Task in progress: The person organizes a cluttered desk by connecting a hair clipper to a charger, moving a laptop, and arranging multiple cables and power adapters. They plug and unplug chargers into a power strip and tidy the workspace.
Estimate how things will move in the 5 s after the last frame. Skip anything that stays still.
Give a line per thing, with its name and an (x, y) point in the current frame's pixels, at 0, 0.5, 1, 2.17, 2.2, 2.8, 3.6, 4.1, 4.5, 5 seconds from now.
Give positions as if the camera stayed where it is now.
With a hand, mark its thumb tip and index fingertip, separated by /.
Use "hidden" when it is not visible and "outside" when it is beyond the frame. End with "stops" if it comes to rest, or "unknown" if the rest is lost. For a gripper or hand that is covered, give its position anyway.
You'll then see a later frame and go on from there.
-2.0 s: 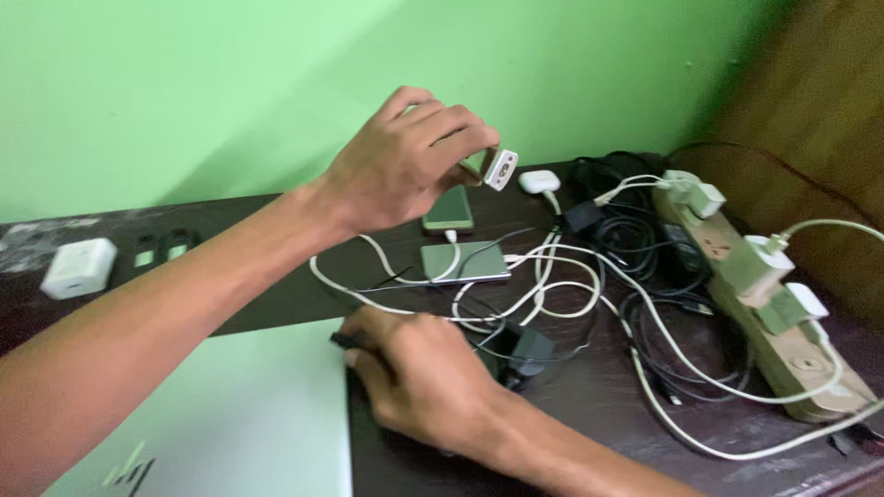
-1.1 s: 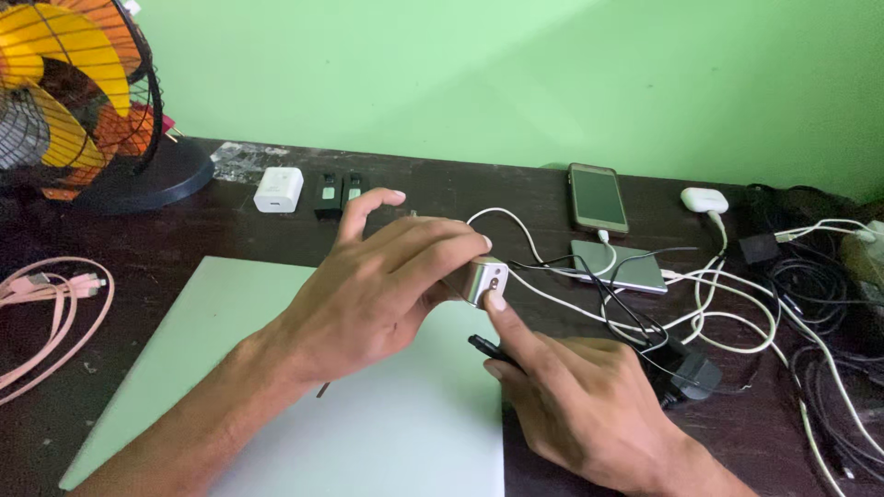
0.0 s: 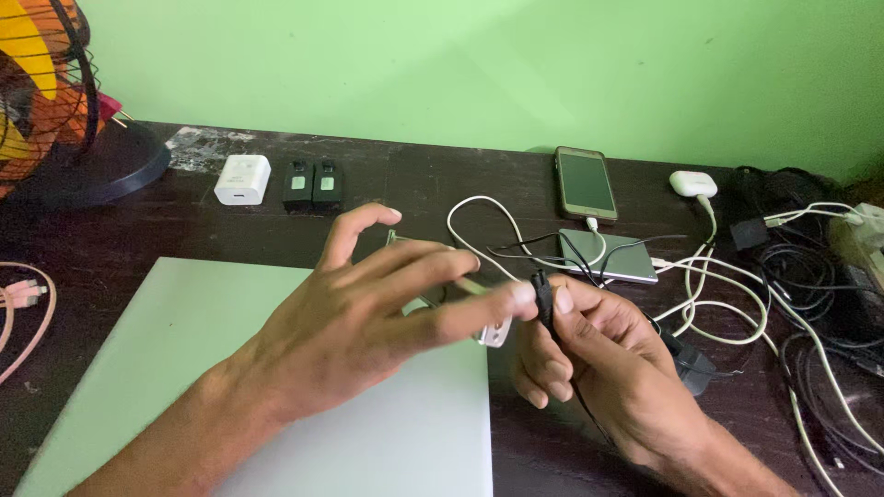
silver hair clipper: (449, 293) (442, 286) (453, 292) (413, 263) (413, 263) (429, 277) (420, 283) (420, 284) (414, 271) (401, 285)
thin black charger cable: (544, 301) (537, 303) (516, 315) (510, 318) (509, 318) (512, 319) (510, 329) (514, 333) (514, 315) (508, 332)
left hand: (445, 308)/(518, 295) (443, 302)/(518, 285) (457, 303)/(483, 250) (427, 301)/(497, 282) (424, 303)/(495, 283) (432, 320)/(496, 284) (437, 322)/(496, 294) (442, 329)/(496, 300) (428, 307)/(485, 278) (434, 326)/(486, 293)
right hand: (565, 298)/(528, 327) (558, 294)/(520, 325) (536, 334)/(513, 320) (526, 346)/(524, 329) (526, 347)/(524, 331) (539, 346)/(530, 332) (529, 351)/(523, 352) (531, 351)/(531, 347) (534, 342)/(528, 344) (518, 348)/(515, 364)

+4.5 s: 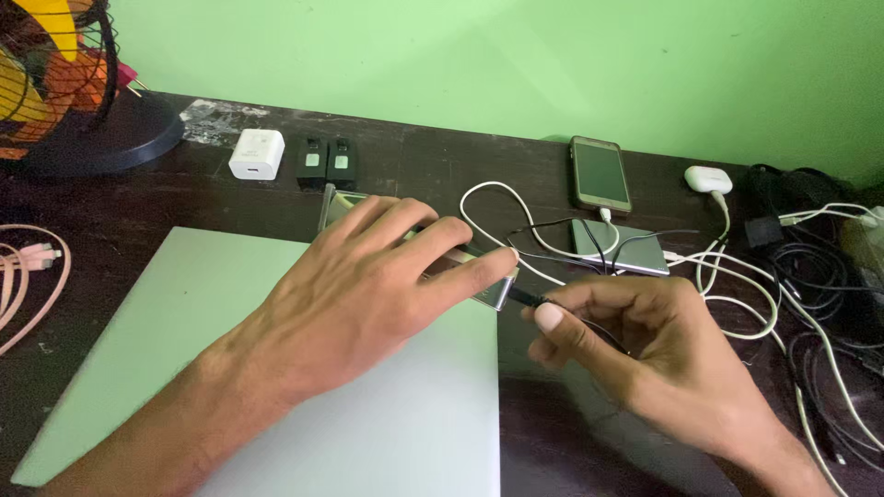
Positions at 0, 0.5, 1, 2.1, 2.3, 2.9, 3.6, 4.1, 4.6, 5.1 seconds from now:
silver hair clipper: (428, 248) (414, 262) (424, 243) (497, 262) (519, 254) (481, 243) (450, 194) (461, 202) (449, 211) (449, 211)
thin black charger cable: (526, 297) (519, 314) (534, 297) (584, 465) (571, 471) outside (611, 347) (583, 330) hidden hidden
coiled pink cable: (28, 279) (28, 279) (28, 279) (28, 279) (28, 279) (28, 279) (28, 279) (28, 279) (28, 279) (43, 240)
left hand: (441, 286)/(502, 257) (446, 305)/(501, 273) (449, 281)/(505, 251) (497, 355)/(573, 362) (515, 353)/(563, 362) (428, 280)/(524, 305) (398, 314)/(388, 241) (365, 281)/(349, 230) (100, 306)/(93, 264) outside
right hand: (546, 324)/(539, 327) (530, 330)/(525, 346) (572, 330)/(563, 328) (559, 268)/(527, 306) (579, 259)/(547, 300) (504, 331)/(485, 253) (512, 228)/(484, 209) (509, 243)/(503, 223) (491, 259)/(498, 213) (493, 331)/(547, 306)

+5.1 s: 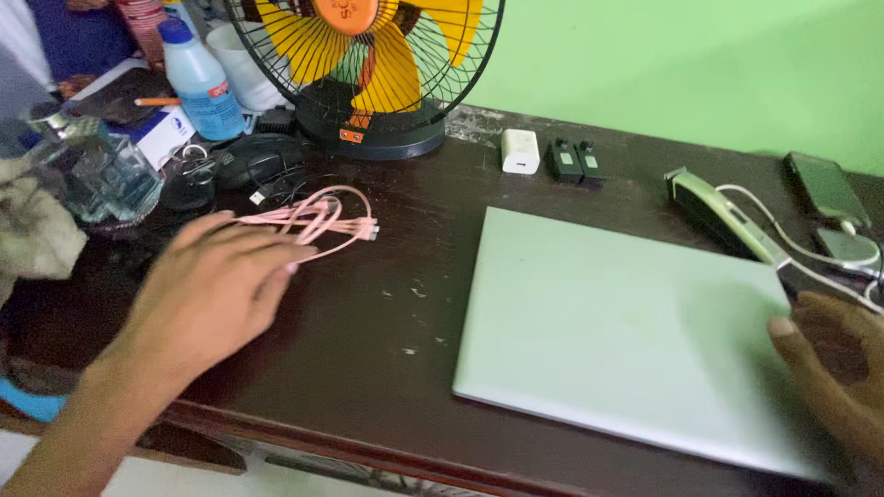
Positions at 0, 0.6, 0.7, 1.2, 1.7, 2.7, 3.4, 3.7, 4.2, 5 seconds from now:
silver laptop: (635, 329) (635, 329) (630, 332) (623, 332) (541, 308) (488, 297) (429, 292) stops
coiled pink cable: (307, 225) (294, 252) (228, 248) (228, 248) (228, 248) (228, 248) (228, 248) hidden hidden hidden
left hand: (289, 271)/(304, 249) (260, 275)/(272, 255) (364, 282)/(358, 252) (478, 299)/(465, 273) (387, 297)/(387, 251) (327, 308)/(308, 242) (582, 360)/(583, 302) (831, 494)/(832, 421) (800, 478)/(786, 416) (788, 263)/(730, 214)
right hand: (769, 326)/(804, 312) (773, 353)/(823, 352) (775, 350)/(813, 356) (762, 356)/(786, 355) (683, 337)/(699, 333) (632, 320)/(648, 301) (770, 406)/(754, 349) (860, 454)/(853, 393) (849, 439)/(853, 388) outside

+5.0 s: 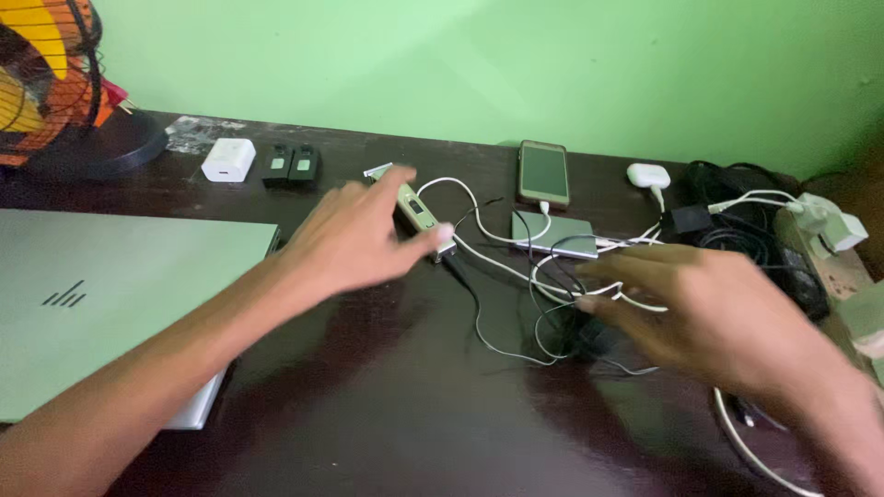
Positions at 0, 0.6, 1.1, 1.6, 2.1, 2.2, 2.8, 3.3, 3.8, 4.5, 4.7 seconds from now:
silver hair clipper: (413, 210) (382, 192) (368, 182) (368, 181) (368, 181) (368, 181) (368, 181) (368, 181) (368, 181) hidden hidden
black power adapter: (591, 333) (591, 333) (603, 333) (643, 251) (668, 263) (673, 262) (640, 288) (661, 282) (866, 266) outside outside
thin black charger cable: (497, 348) (497, 348) (497, 348) (497, 348) (484, 291) (478, 289) (465, 317) (454, 312) (703, 358) stops
left hand: (436, 243)/(403, 196) (402, 211)/(394, 177) (373, 209)/(372, 173) (440, 237)/(421, 241) (491, 291)/(477, 283) (487, 277)/(475, 268) (488, 274)/(466, 317) (493, 269)/(464, 258) (793, 290)/(741, 286) (799, 269)/(766, 261) (798, 267)/(762, 261)
right hand: (607, 319)/(598, 288) (611, 331)/(579, 291) (601, 367)/(576, 304) (677, 259)/(643, 231) (651, 231)/(629, 254) (647, 236)/(640, 258) (602, 274)/(608, 267) (621, 295)/(617, 265) outside/(825, 228) outside outside

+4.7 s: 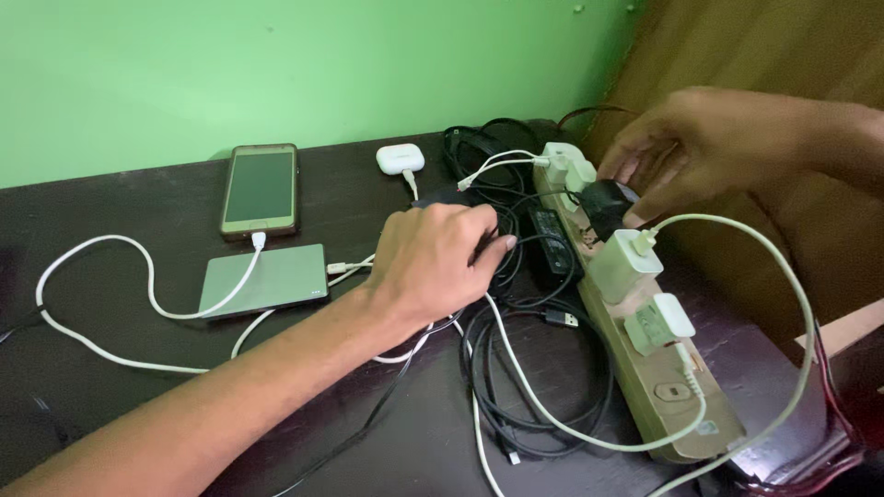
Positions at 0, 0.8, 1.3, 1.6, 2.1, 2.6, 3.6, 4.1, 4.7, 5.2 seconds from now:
black power adapter: (606, 207) (581, 220) stops
left hand: (512, 244)/(484, 243) (509, 248)/(501, 215) (507, 264)/(516, 216) (539, 270)/(540, 204) (579, 271)/(588, 207) (577, 272)/(591, 209) (577, 273)/(594, 203) (496, 284)/(491, 199) outside outside
right hand: (629, 226)/(604, 186) (602, 231)/(579, 192) (701, 213)/(681, 201) (706, 249)/(682, 226) (668, 264)/(642, 226) (675, 285)/(641, 256) (671, 269)/(645, 227) (710, 198)/(653, 175) (543, 266)/(522, 223) (484, 342)/(465, 282)

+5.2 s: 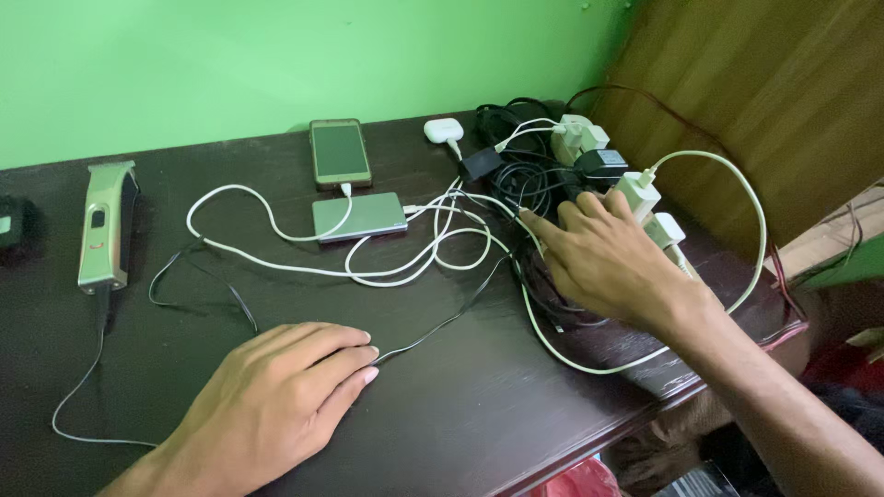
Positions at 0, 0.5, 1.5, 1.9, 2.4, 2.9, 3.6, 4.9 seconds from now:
thin black charger cable: (394, 352) (394, 352) (322, 272) (239, 267) (302, 291) (230, 282) (209, 317) (245, 380)
left hand: (368, 381)/(367, 358) (355, 369)/(356, 356) (283, 293)/(265, 300) (182, 241)/(177, 244) (268, 311)/(262, 292) (173, 326)/(180, 288) (135, 345)/(101, 326) (120, 272)/(63, 262)
right hand: (552, 248)/(530, 209) (539, 279)/(505, 238) (330, 284)/(329, 278) (413, 207)/(416, 183) (291, 330)/(302, 308) (346, 237)/(361, 241) (208, 330)/(192, 312) outside/(229, 400)

